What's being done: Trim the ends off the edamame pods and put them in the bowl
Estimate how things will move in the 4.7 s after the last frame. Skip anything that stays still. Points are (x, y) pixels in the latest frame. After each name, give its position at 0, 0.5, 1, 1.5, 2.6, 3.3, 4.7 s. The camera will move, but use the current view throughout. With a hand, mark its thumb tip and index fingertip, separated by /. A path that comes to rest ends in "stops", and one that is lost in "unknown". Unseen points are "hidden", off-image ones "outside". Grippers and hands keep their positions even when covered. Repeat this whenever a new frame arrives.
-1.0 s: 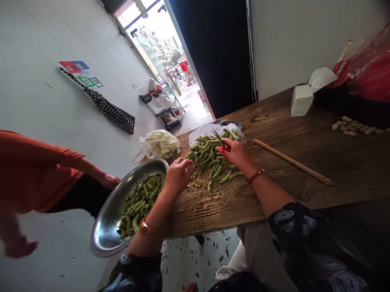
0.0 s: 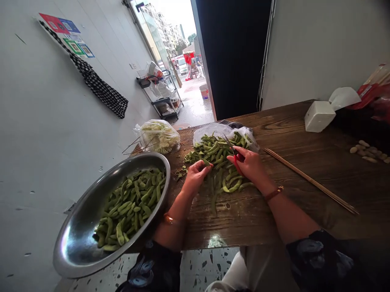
red-handled scissors: (235, 153) (227, 165) (224, 171) (224, 172) (223, 170) stops
left hand: (213, 167)/(212, 167) (211, 168)/(213, 163) (216, 170)/(218, 170) (217, 173)/(220, 173) (205, 164)/(205, 164) (210, 166)/(211, 168) (211, 168)/(210, 169)
right hand: (228, 157)/(230, 149) (221, 171)/(222, 160) (218, 180)/(217, 167) (219, 180)/(218, 168) (217, 181)/(217, 165) (219, 177)/(220, 163) (219, 176)/(220, 163)

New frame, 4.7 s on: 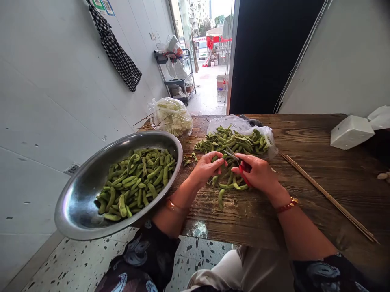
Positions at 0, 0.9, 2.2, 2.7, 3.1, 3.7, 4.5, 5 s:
left hand: (228, 159)/(224, 160) (233, 163)/(233, 164) (222, 156)/(219, 155) (228, 159)/(224, 159) (221, 153)/(217, 156) (216, 171)/(211, 171) (223, 158)/(221, 159) (229, 162)/(231, 160)

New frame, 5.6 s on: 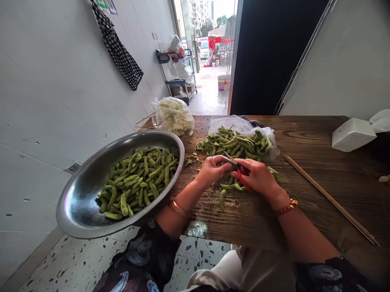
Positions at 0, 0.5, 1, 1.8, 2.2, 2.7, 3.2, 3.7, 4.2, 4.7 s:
green edamame pod: (225, 163) (223, 162) (224, 154) (221, 158) hidden hidden hidden hidden hidden hidden
green edamame pod: hidden hidden hidden (217, 178) (217, 178) (220, 170) (222, 161) (225, 165) (224, 164) (219, 158)
left hand: (235, 165)/(234, 165) (233, 164)/(230, 165) (222, 153)/(219, 155) (219, 150)/(216, 157) (224, 171)/(220, 170) (222, 171)/(221, 170) (231, 164)/(231, 163) (235, 168)/(236, 165) (232, 167)/(233, 165) (227, 159)/(222, 158)
right hand: (232, 175)/(233, 162) (231, 175)/(232, 164) (233, 170)/(236, 155) (235, 168)/(236, 158) (236, 167)/(239, 156) (235, 167)/(238, 157) (231, 174)/(232, 160) (230, 177)/(231, 160) (232, 176)/(232, 163) (233, 171)/(234, 159)

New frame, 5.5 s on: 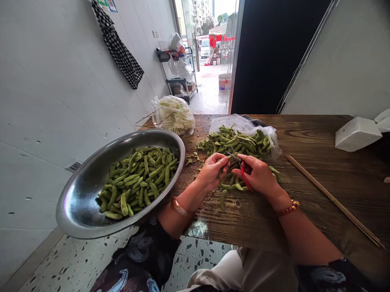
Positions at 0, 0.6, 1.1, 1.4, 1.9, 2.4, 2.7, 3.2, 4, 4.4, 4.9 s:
red-handled scissors: (241, 164) (239, 164) (242, 162) (257, 158) (259, 156) (252, 158) (256, 158) (257, 158) (249, 163) (246, 165) (241, 167)
green edamame pod: (230, 160) (227, 157) (232, 161) (218, 159) hidden hidden hidden hidden hidden hidden hidden
green edamame pod: hidden hidden hidden hidden hidden hidden hidden (239, 160) (239, 171) (232, 161) (227, 162)
left hand: (231, 158)/(226, 160) (228, 155)/(221, 157) (231, 156)/(225, 160) (223, 151)/(218, 156) (237, 177)/(233, 174) (226, 174)/(226, 172) (232, 169)/(228, 169) (240, 168)/(237, 168) (240, 169)/(242, 172) (237, 163)/(235, 162) (238, 165)/(236, 163)
right hand: (233, 171)/(235, 157) (234, 170)/(235, 160) (234, 168)/(236, 158) (247, 158)/(248, 145) (250, 155)/(251, 145) (244, 162)/(247, 149) (248, 158)/(248, 148) (247, 159)/(244, 155) (241, 170)/(238, 168) (239, 167)/(238, 156) (233, 175)/(233, 159)

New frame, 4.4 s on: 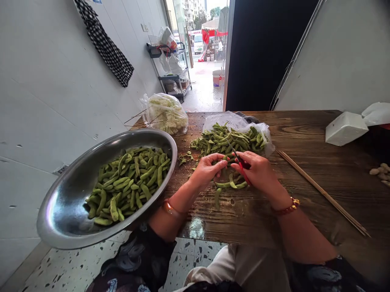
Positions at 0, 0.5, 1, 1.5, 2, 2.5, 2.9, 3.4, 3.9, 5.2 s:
red-handled scissors: (239, 163) (235, 165) (232, 166) (233, 168) (234, 163) (236, 161) (241, 162) (239, 159) (234, 164) (235, 163)
green edamame pod: (225, 160) (221, 161) (219, 163) (218, 163) (214, 154) (219, 156) (207, 161) hidden hidden hidden
left hand: (230, 162)/(228, 160) (231, 163)/(230, 161) (230, 165)/(229, 164) (227, 166)/(224, 167) (213, 150)/(208, 151) (222, 156)/(217, 157) (212, 150)/(208, 154) (220, 175)/(220, 173) (226, 159)/(222, 160) (224, 157)/(219, 157)
right hand: (232, 165)/(232, 155) (226, 174)/(226, 158) (226, 173)/(225, 164) (226, 175)/(228, 171) (226, 171)/(229, 158) (228, 169)/(230, 159) (230, 165)/(232, 157) (230, 165)/(233, 156) (226, 172)/(228, 160) (226, 171)/(228, 157)

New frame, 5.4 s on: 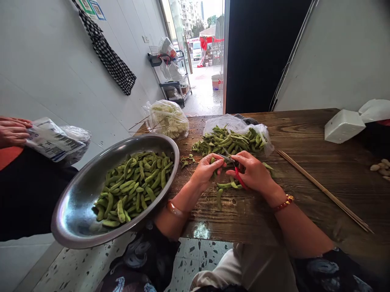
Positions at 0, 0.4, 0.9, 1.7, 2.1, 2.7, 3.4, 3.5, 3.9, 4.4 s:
red-handled scissors: (235, 165) (235, 164) (243, 158) (241, 157) (244, 159) (236, 165) stops
green edamame pod: hidden hidden hidden (225, 169) (217, 157) (220, 163) (215, 157) (214, 154) (219, 158) (224, 160)
left hand: (227, 161)/(222, 162) (225, 159)/(222, 161) (224, 157)/(219, 161) (233, 172)/(231, 172) (225, 157)/(223, 157) (231, 164)/(226, 163) (225, 159)/(220, 157) (220, 156)/(216, 155) (222, 157)/(218, 157) (223, 157)/(219, 158)
right hand: (227, 173)/(229, 159) (228, 171)/(229, 161) (234, 162)/(235, 153) (233, 163)/(235, 153) (235, 161)/(235, 153) (227, 174)/(228, 161) (229, 168)/(231, 158) (229, 168)/(232, 157) (227, 172)/(229, 159) (229, 170)/(231, 160)

